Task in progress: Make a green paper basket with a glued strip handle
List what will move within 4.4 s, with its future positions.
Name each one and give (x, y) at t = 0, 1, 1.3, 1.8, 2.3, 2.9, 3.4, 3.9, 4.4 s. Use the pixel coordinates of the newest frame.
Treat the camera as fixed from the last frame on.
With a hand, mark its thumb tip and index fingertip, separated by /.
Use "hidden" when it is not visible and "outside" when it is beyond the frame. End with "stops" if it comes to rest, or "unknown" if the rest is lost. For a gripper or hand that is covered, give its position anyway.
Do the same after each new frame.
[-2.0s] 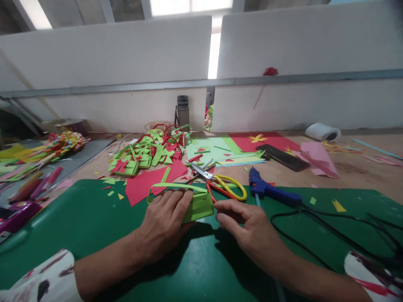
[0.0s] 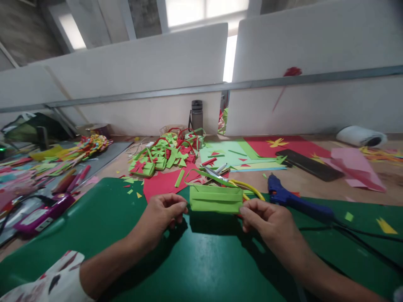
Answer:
left hand: (187, 203)/(186, 208) (193, 205)/(186, 215) (193, 204)/(185, 215) (190, 206)/(190, 206) (189, 207)/(186, 213) (191, 199)/(182, 208) (194, 203)/(185, 212) (189, 199)/(188, 199) (193, 205)/(192, 204)
right hand: (239, 206)/(243, 220) (237, 210)/(241, 223) (237, 212)/(244, 227) (239, 206)/(247, 221) (237, 209)/(241, 219) (244, 206)/(243, 207) (238, 209)/(240, 210) (240, 198)/(242, 205) (235, 204)/(239, 214)

